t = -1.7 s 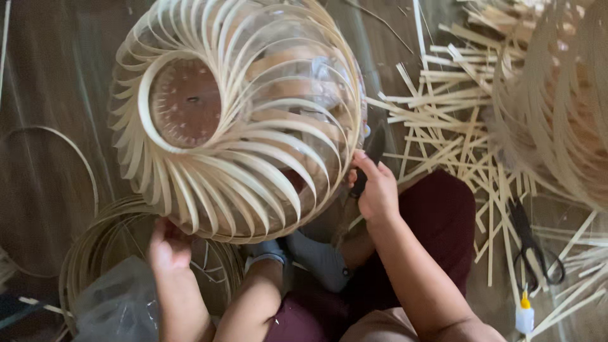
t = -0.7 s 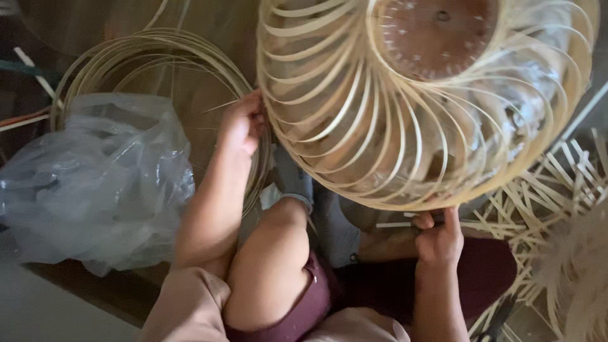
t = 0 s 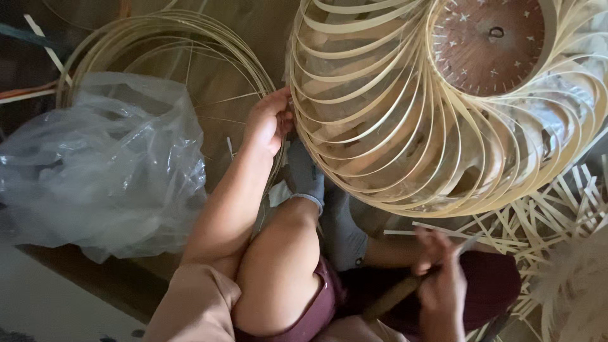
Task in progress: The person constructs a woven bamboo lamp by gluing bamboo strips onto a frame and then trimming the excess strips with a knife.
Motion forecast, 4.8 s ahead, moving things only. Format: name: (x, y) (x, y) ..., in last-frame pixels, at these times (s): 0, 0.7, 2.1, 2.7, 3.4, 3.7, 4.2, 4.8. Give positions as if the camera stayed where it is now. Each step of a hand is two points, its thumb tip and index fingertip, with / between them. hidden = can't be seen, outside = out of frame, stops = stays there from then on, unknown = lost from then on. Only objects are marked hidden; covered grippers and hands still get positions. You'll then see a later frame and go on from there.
woven bamboo lampshade: (456, 81) (453, 76) (443, 79) (458, 58) (462, 26) outside outside (353, 24)
knife with dark blade and wooden handle: (418, 280) (404, 221) (391, 208) (511, 226) outside (597, 125) (577, 218) (467, 197)
left hand: (284, 98)/(298, 89) (291, 106)/(299, 91) (287, 106)/(299, 83) (282, 92)/(294, 81) (291, 84)/(285, 76) (263, 66)/(265, 60) (206, 33)/(233, 28) (283, 169)/(306, 170)
right hand: (460, 247)/(436, 235) (365, 199)/(371, 190) (361, 196)/(372, 187) (522, 208)/(513, 206) outside (475, 162)/(501, 26) (542, 207)/(535, 189) (474, 212)/(471, 165)

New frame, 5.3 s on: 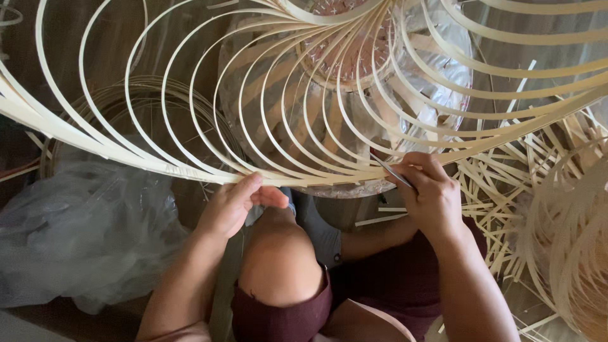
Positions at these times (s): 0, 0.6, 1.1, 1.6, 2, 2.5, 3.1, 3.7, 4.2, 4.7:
woven bamboo lampshade: (304, 76) (339, 72) (331, 74) (348, 65) (367, 50) (353, 27) (351, 37) (351, 44) (361, 47) (364, 53)
knife with dark blade and wooden handle: (404, 181) (403, 182) (406, 183) (413, 177) (487, 180) (407, 217) (402, 211) (412, 208) (414, 207) (423, 203)
left hand: (252, 175)/(275, 185) (331, 181)/(331, 175) (328, 185)/(330, 179) (296, 185)/(302, 158) (311, 170)/(318, 164) (382, 188)/(388, 171) (378, 187)/(378, 179) (367, 194)/(373, 183) (365, 194)/(372, 187) (368, 192)/(376, 179)
right hand: (395, 177)/(393, 165) (386, 186)/(386, 172) (380, 184)/(384, 173) (389, 181)/(389, 168) (470, 178)/(477, 154) (396, 231)/(417, 180) (384, 214)/(396, 187) (396, 215)/(416, 181) (402, 208)/(424, 179) (411, 211)/(429, 179)

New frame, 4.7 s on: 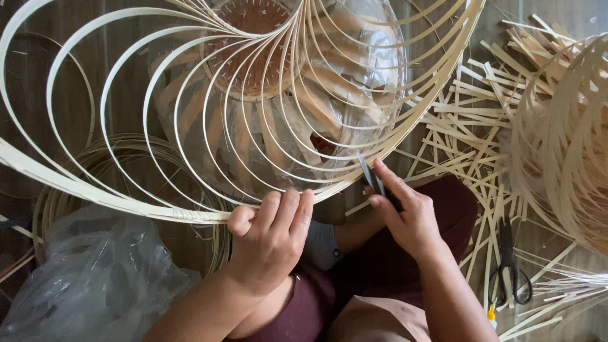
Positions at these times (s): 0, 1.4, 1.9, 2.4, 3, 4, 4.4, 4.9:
woven bamboo lampshade: (242, 71) (252, 68) (263, 52) (258, 59) (262, 59) (272, 61) (275, 51) (289, 44)
knife with dark blade and wooden handle: (380, 188) (393, 160) (393, 181) (375, 211) (368, 201) (371, 221) (364, 208) (421, 186)
left hand: (303, 207)/(306, 191) (308, 209)/(318, 196) (270, 204)/(277, 186) (325, 196)/(325, 182) (320, 201)/(320, 186) (322, 198)/(324, 185) (320, 199)/(325, 182) (291, 203)/(300, 190)
right hand: (372, 199)/(379, 161) (379, 165)/(396, 145) (370, 191)/(392, 155) (356, 220)/(380, 168) (354, 210)/(364, 183) (352, 227)/(366, 186) (350, 213)/(359, 180) (406, 195)/(443, 149)

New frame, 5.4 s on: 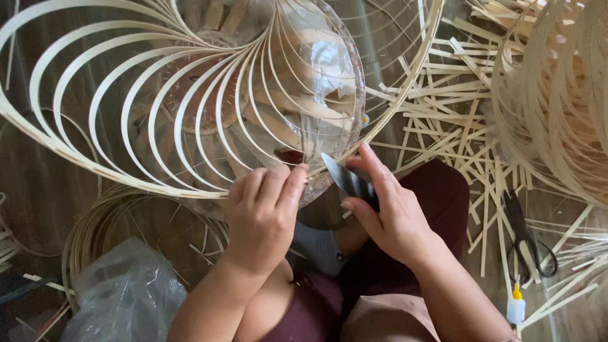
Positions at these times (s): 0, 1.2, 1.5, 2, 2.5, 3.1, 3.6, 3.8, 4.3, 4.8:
woven bamboo lampshade: (219, 62) (225, 56) (217, 52) (218, 54) (227, 46) (233, 47) (216, 49) stops
knife with dark blade and wooden handle: (363, 193) (349, 206) (339, 179) (380, 170) (384, 154) (372, 208) (359, 183) (357, 214) (385, 173) (383, 184)
left hand: (302, 179)/(302, 164) (299, 183)/(301, 169) (299, 185)/(301, 169) (296, 188)/(303, 173) (282, 195)/(289, 181) (296, 192)/(302, 178) (293, 195)/(304, 180) (295, 198)/(302, 183) stops
right hand: (346, 203)/(365, 144) (330, 219)/(343, 164) (330, 196)/(331, 157) (370, 182)/(375, 137) (365, 160)/(380, 133) (354, 222)/(376, 164) (345, 194)/(353, 164) (346, 220)/(352, 186) (377, 184)/(379, 146) (372, 197)/(373, 151)

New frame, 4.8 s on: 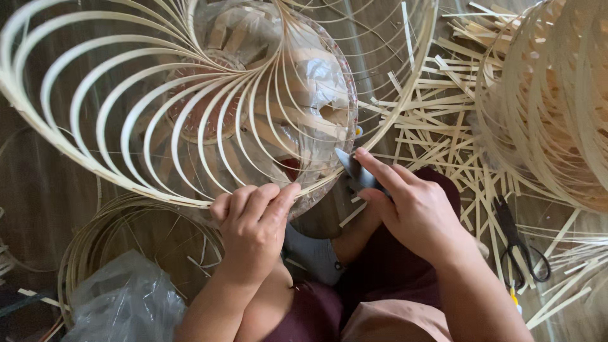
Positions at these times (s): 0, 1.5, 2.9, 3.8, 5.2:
woven bamboo lampshade: (219, 62) (220, 31) (235, 51) (232, 57) (225, 65)
knife with dark blade and wooden handle: (372, 182) (349, 198) (373, 185) (397, 152) (356, 195)
left hand: (288, 201)/(296, 185) (294, 206)/(296, 191) (306, 200)/(306, 179) (300, 199)/(308, 183) (298, 200)/(303, 186)
right hand: (364, 195)/(361, 152) (349, 212)/(347, 176) (363, 198)/(370, 166) (381, 164)/(396, 142) (345, 207)/(346, 173)

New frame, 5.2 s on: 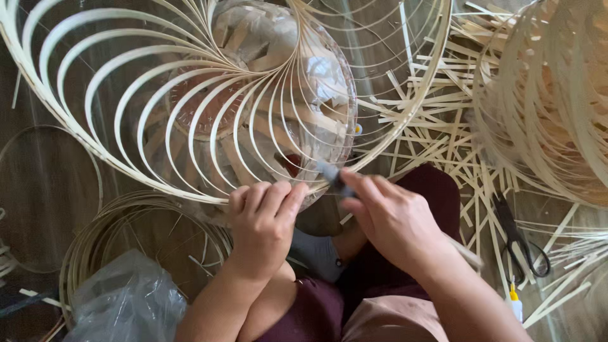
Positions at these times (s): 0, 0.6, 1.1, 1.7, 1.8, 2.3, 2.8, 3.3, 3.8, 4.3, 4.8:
woven bamboo lampshade: (228, 62) (255, 43) (271, 83) (250, 114) (251, 117) (252, 126) (240, 135) (238, 136) (262, 127) (260, 132) (254, 134)
knife with dark blade and wooden handle: (356, 193) (404, 167) (433, 171) (398, 174) (401, 178) (398, 207) (327, 235) (332, 222) (384, 203) (375, 208) (375, 196)
left hand: (299, 198)/(304, 184) (263, 207)/(263, 185) (298, 211)/(299, 198) (302, 233)/(300, 209) (301, 235)/(298, 214) (295, 232)/(292, 216) (290, 220)/(283, 190) (290, 221)/(287, 190) (286, 228)/(288, 210) (296, 229)/(287, 222) (291, 229)/(283, 218)
right hand: (345, 204)/(347, 171) (385, 181)/(405, 130) (411, 173)/(418, 142) (377, 174)/(376, 159) (380, 178)/(382, 151) (379, 207)/(379, 168) (330, 252)/(324, 209) (329, 236)/(323, 209) (373, 208)/(346, 178) (349, 209)/(340, 197) (345, 204)/(339, 193)

